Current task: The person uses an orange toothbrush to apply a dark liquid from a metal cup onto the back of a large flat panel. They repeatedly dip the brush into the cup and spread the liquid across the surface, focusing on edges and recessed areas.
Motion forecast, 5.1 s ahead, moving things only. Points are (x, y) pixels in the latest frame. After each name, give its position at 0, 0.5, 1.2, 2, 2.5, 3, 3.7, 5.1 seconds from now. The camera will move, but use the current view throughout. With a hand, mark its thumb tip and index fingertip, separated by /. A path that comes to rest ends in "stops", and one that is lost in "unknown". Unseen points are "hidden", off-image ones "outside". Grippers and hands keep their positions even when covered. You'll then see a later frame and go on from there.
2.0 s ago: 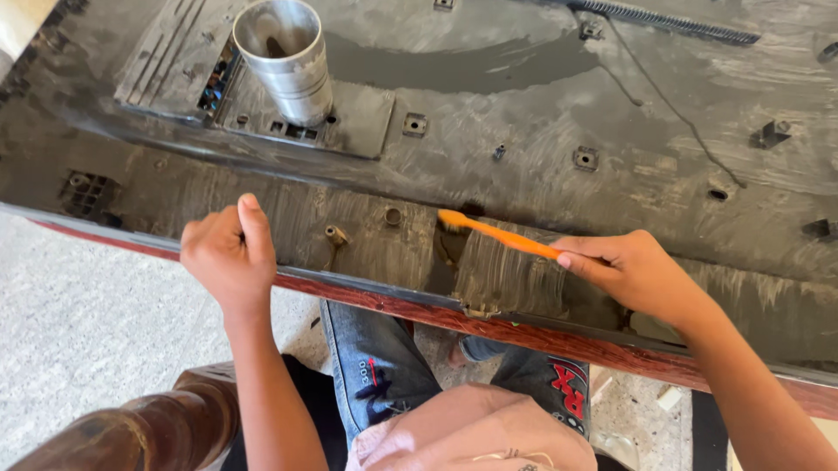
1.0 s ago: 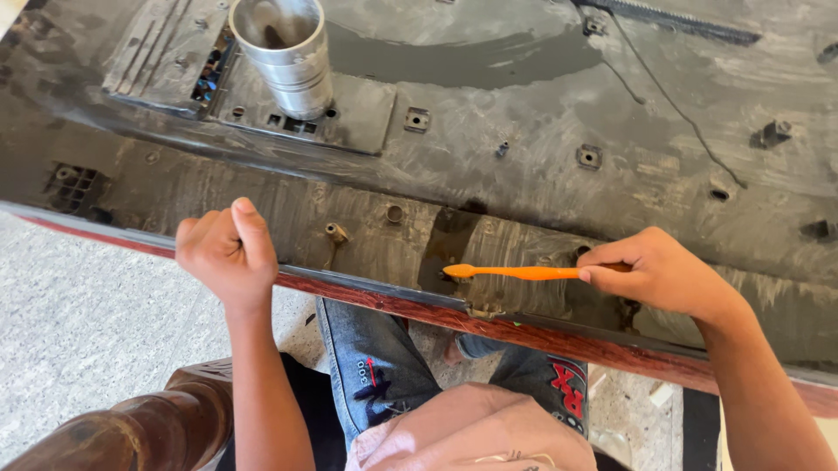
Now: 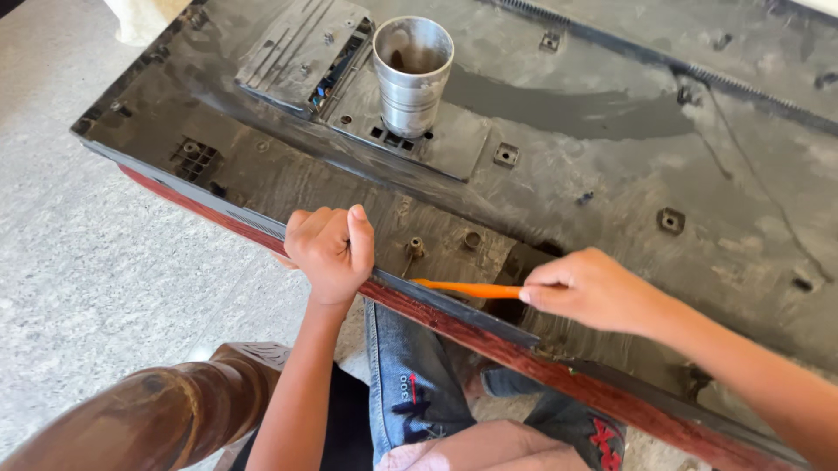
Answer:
orange toothbrush: (484, 290) (483, 279) (545, 309) (557, 294) (553, 319) (543, 319) (561, 307) (625, 304)
left hand: (357, 205)/(353, 246) (356, 206)/(350, 247) (356, 205)/(348, 247) (352, 205)/(349, 248) (357, 205)/(351, 248) (353, 205)/(349, 248) (352, 207)/(345, 253) (350, 210)/(343, 259)
right hand: (529, 295)/(535, 295) (532, 288)/(537, 292) (588, 334)/(595, 338) (598, 327)/(594, 318) (598, 346)/(595, 338) (590, 341)/(585, 335) (598, 337)/(600, 320) (674, 340)/(677, 335)

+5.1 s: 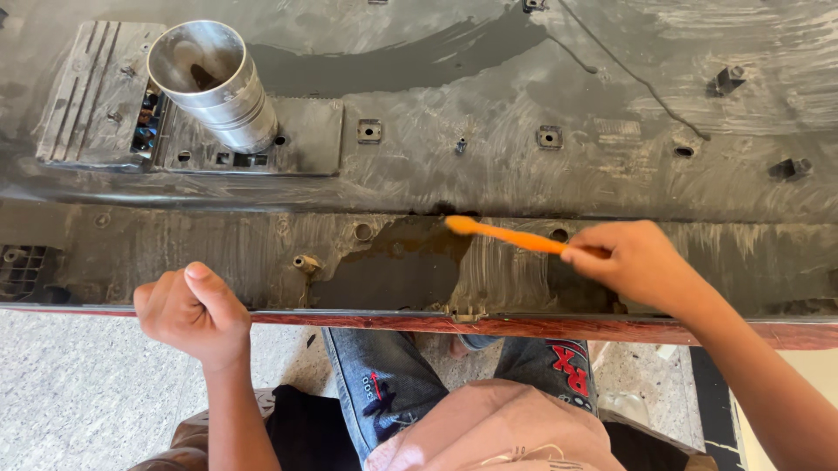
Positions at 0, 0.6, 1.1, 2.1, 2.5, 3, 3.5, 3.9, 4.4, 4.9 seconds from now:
orange toothbrush: (524, 239) (533, 255) (568, 245) (565, 286) (553, 290) (583, 245) (559, 248) (585, 256) (592, 252) (553, 257)
right hand: (572, 259)/(576, 251) (581, 269)/(582, 262) (614, 259)/(618, 251) (610, 293)/(617, 283) (597, 290)/(605, 281) (629, 264)/(641, 261) (594, 274)/(601, 272) (613, 276)/(630, 282) (628, 278)/(646, 287) (580, 286)/(608, 296)

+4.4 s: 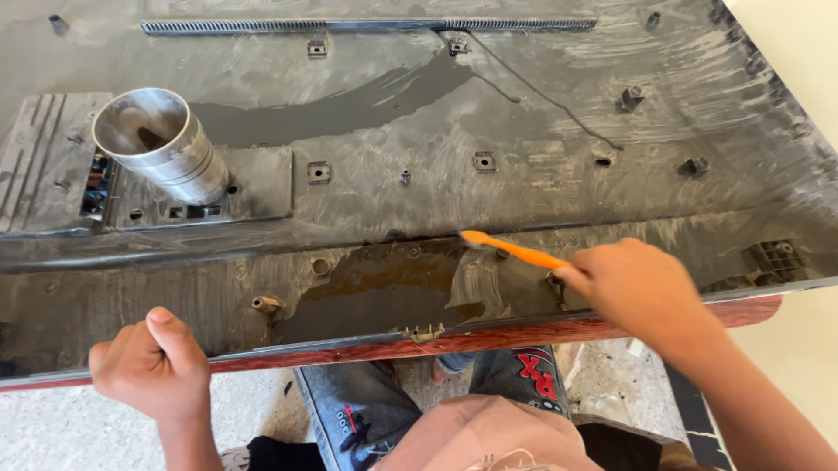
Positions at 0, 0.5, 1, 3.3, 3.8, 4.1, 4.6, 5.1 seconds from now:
orange toothbrush: (529, 255) (496, 265) (569, 270) (807, 252) (686, 264) (673, 269) (632, 231) (513, 277)
right hand: (561, 273)/(580, 280) (523, 288)/(550, 293) (596, 296)/(618, 299) (812, 269)/(830, 282) (695, 292)/(725, 307) (715, 289)/(733, 294) (680, 236)/(705, 259) (542, 266)/(566, 255)

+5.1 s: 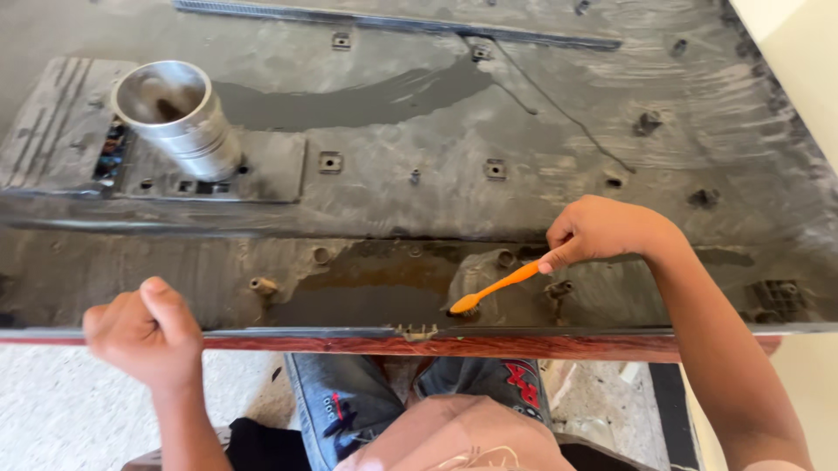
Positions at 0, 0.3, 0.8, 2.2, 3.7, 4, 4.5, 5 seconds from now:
orange toothbrush: (515, 277) (508, 238) (527, 251) (532, 288) (590, 293) (546, 286) (513, 300) (540, 276)
right hand: (545, 270)/(570, 261) (535, 242)/(571, 237) (561, 248)/(586, 247) (561, 292)/(596, 287) (613, 301)/(655, 300) (582, 291)/(625, 287) (548, 302)/(582, 294) (568, 299)/(604, 310)

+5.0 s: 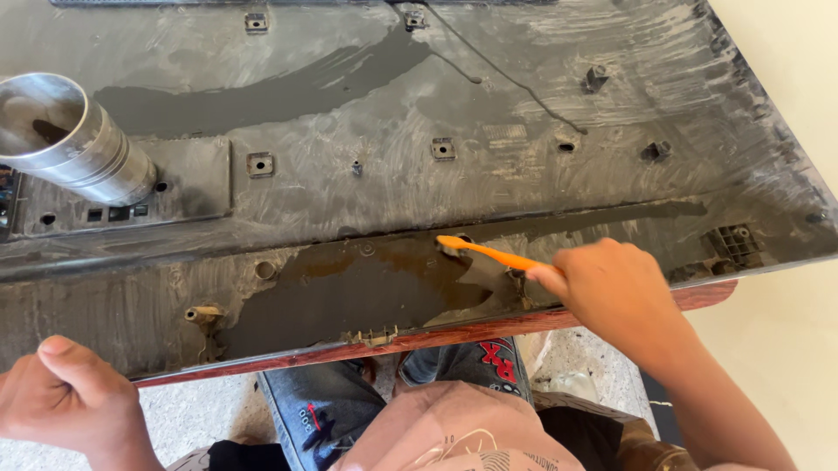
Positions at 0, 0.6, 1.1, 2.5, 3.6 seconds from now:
orange toothbrush: (505, 258) (548, 273) (535, 274) (537, 273) (573, 224)
right hand: (535, 278)/(571, 285) (569, 289)/(605, 298) (554, 299)/(589, 309) (563, 280)/(599, 269) (587, 247)/(625, 242)

